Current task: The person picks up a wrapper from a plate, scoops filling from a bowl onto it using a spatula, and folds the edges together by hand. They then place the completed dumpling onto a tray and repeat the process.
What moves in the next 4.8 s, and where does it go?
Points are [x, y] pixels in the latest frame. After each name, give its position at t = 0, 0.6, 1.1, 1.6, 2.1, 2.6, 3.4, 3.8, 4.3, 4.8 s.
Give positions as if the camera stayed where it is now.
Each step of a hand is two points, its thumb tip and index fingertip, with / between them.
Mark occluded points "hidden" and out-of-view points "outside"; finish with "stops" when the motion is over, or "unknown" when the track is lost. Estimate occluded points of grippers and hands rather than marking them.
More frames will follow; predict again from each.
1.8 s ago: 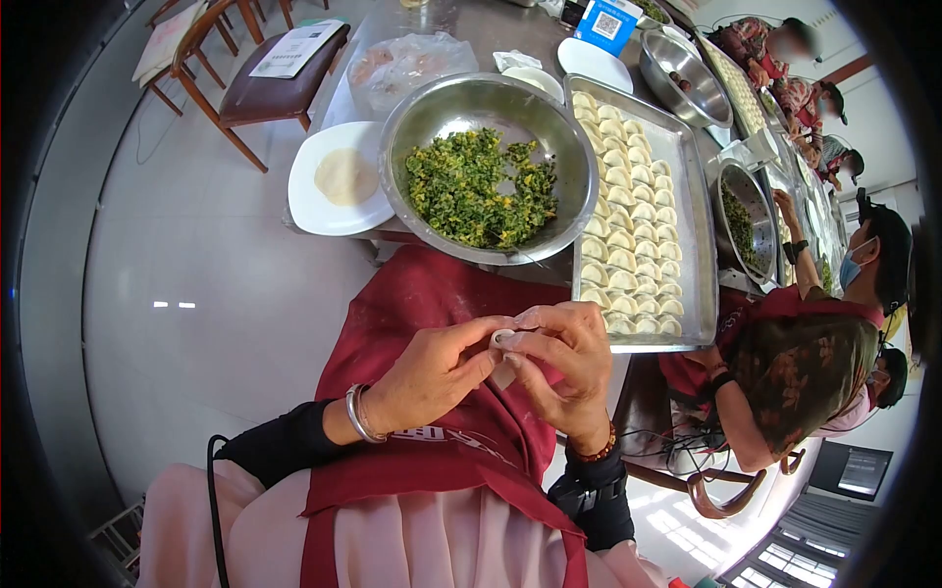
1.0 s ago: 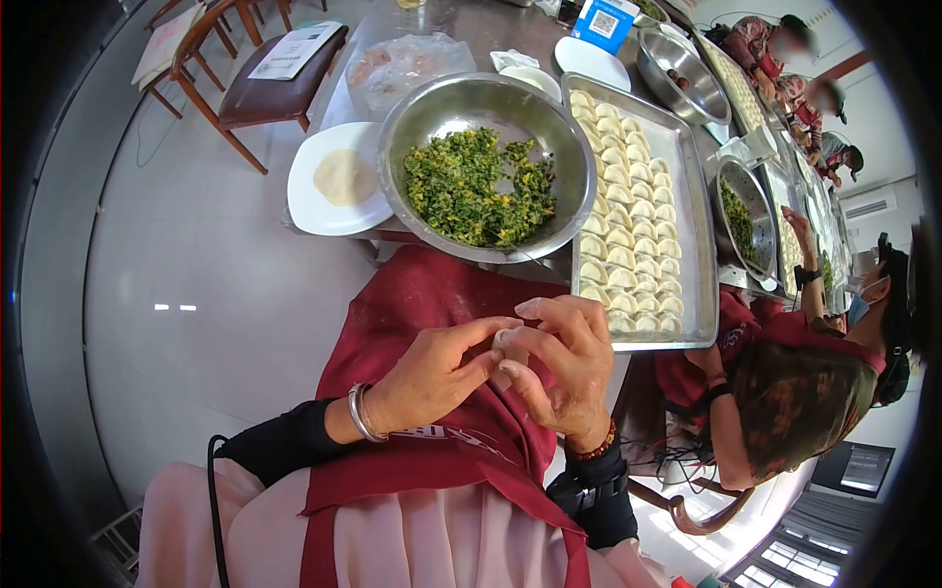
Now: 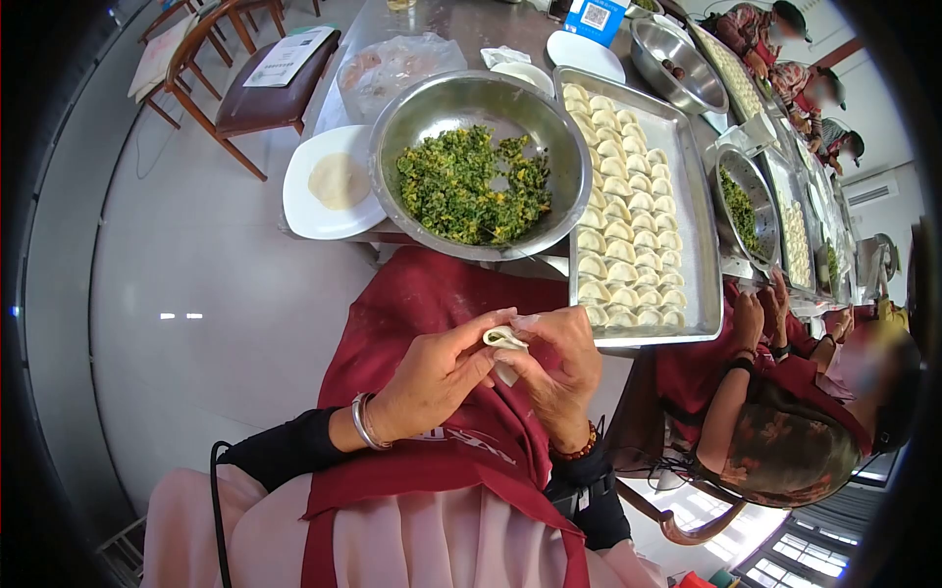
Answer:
folded white dumpling: [505, 345] [498, 363] [498, 361] [504, 363] [502, 359] [504, 349] [497, 356] [497, 355] [483, 357] [499, 350]
left hand: [494, 355]/[507, 314] [490, 364]/[510, 311] [489, 350]/[511, 308] [498, 360]/[512, 328] [498, 364]/[510, 334] [499, 364]/[510, 324] [498, 365]/[504, 335] [496, 363]/[507, 336] [495, 366]/[508, 345] [487, 349]/[512, 335]
right hand: [497, 348]/[517, 332] [491, 350]/[508, 338] [492, 349]/[514, 338] [498, 351]/[511, 336] [498, 351]/[497, 339] [489, 352]/[493, 331] [485, 361]/[491, 326] [488, 359]/[495, 322] [490, 354]/[489, 340] [494, 349]/[496, 321]

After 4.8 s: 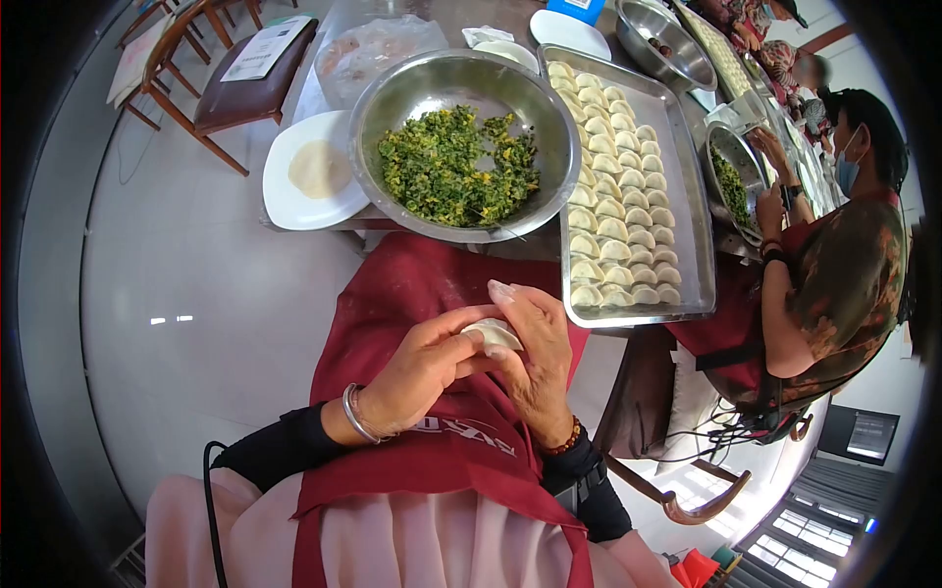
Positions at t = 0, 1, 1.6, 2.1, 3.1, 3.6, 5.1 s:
folded white dumpling: [493, 335] [492, 341] [491, 351] [483, 345] [510, 373] [533, 355] [638, 116]
left hand: [480, 336]/[505, 319] [490, 353]/[505, 326] [484, 366]/[494, 338] [494, 359]/[507, 343] [507, 359]/[510, 360] [529, 350]/[534, 354] [518, 320]/[525, 320]
right hand: [487, 334]/[488, 305] [491, 340]/[493, 307] [484, 353]/[490, 325] [494, 347]/[495, 335] [509, 345]/[499, 333] [540, 339]/[526, 317] [642, 119]/[633, 111]

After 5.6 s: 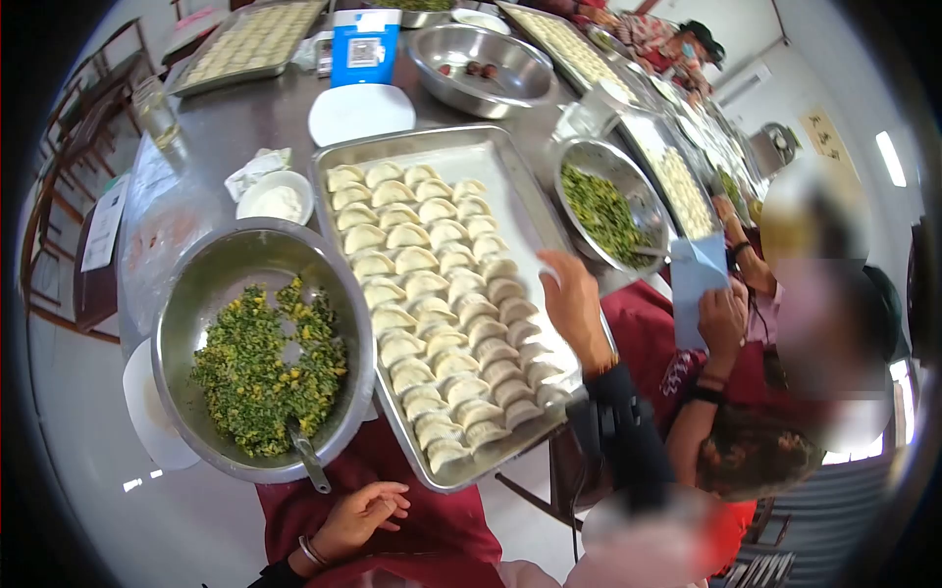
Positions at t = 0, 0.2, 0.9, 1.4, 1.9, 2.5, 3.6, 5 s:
left hand: [394, 504]/[406, 491] [410, 519]/[420, 506] [409, 573]/[417, 553] [333, 570]/[343, 568] [288, 489]/[278, 485] [283, 468]/[278, 470] unknown
right hand: [546, 277]/[543, 256] [581, 397]/[584, 381] [554, 423]/[558, 409] [502, 511]/[501, 504] [443, 518]/[454, 507] [469, 500]/[472, 495] [427, 540]/[427, 532] [688, 535]/[680, 528]

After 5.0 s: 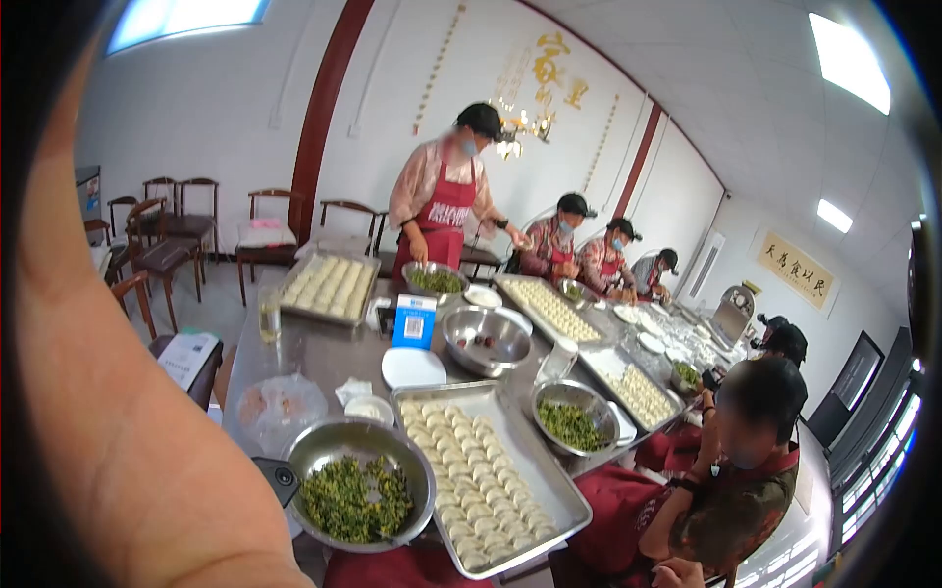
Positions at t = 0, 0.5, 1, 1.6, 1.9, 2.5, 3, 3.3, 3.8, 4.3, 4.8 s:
flat metal spatula: [395, 541] [395, 541] [395, 541] [395, 541] [395, 541] [395, 541] [395, 541] [395, 541] [387, 523] [309, 490] [321, 473]
right hand: [656, 571]/[650, 571] outside outside outside outside outside outside outside [388, 527]/[384, 522] [317, 490]/[313, 486] [329, 475]/[326, 471]

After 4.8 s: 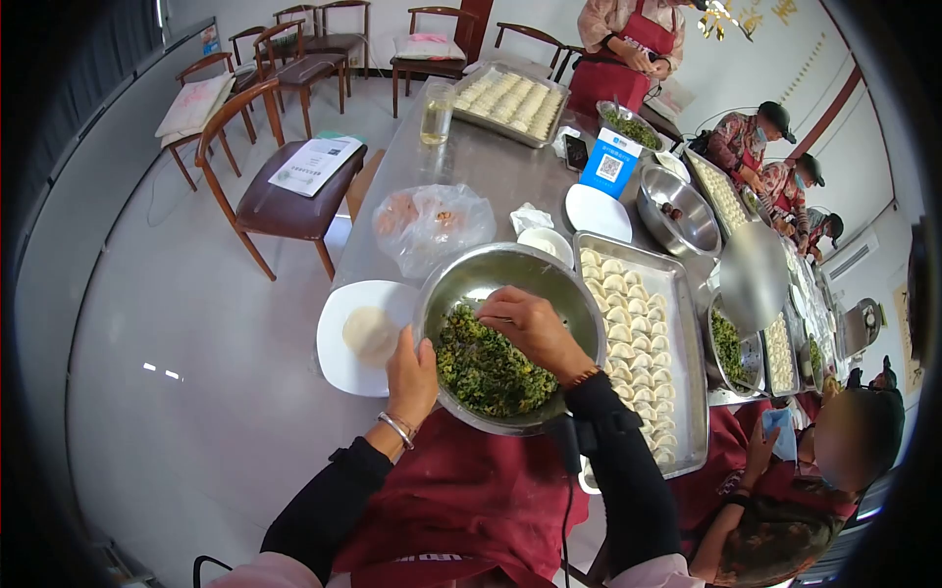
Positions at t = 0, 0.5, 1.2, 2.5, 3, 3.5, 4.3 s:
flat metal spatula: [477, 319] hidden hidden hidden [574, 393] [568, 411] [561, 353]
left hand: [426, 341]/[415, 325] [423, 342]/[411, 331] [413, 334]/[394, 317] [394, 331]/[398, 326] [377, 343]/[378, 319] [369, 312]/[365, 310] [370, 312]/[367, 312]
right hand: [492, 326]/[488, 320] [515, 321]/[507, 316] [547, 355]/[546, 353] [558, 409]/[557, 406] [565, 407]/[564, 407] [568, 403]/[559, 406] [573, 336]/[554, 346]

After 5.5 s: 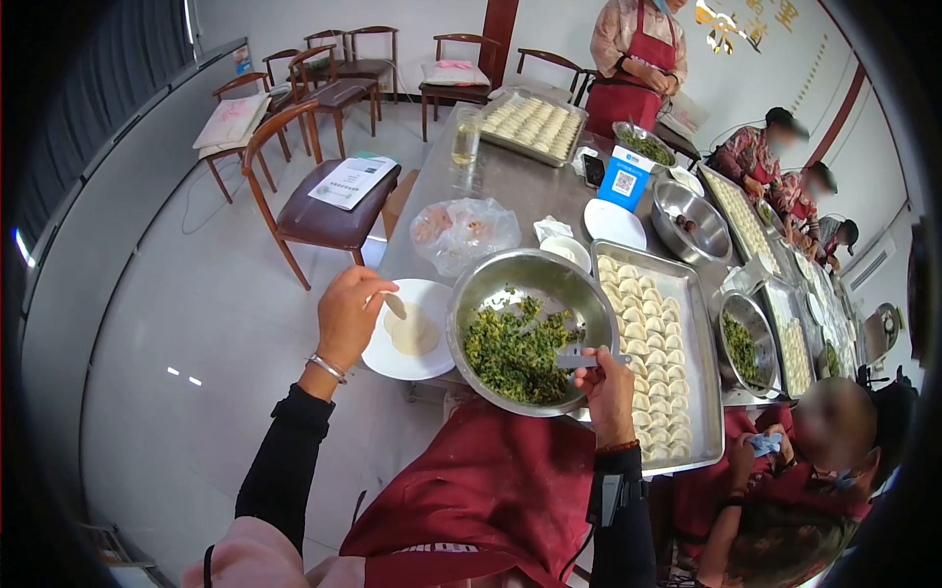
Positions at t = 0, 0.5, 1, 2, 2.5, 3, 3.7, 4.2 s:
flat metal spatula: [584, 360] [585, 366] [581, 376] [552, 402] [539, 422] [549, 429] [594, 396] [588, 386]
round dumpling wrapper: [393, 304] [451, 366] [490, 385] [501, 392] [498, 403] [503, 408] [506, 422] [498, 422]
left hand: [378, 295]/[392, 293] [424, 342]/[454, 336] [477, 367]/[495, 357] [482, 370]/[507, 367] [482, 378]/[509, 377] [488, 382]/[514, 382] [493, 395]/[518, 397] [485, 397]/[511, 397]
right hand: [606, 348]/[588, 352] [609, 355]/[589, 357] [609, 364]/[585, 365] [568, 424]/[564, 411] [545, 451]/[546, 438] [565, 447]/[560, 439] [627, 394]/[609, 390] [615, 382]/[600, 379]

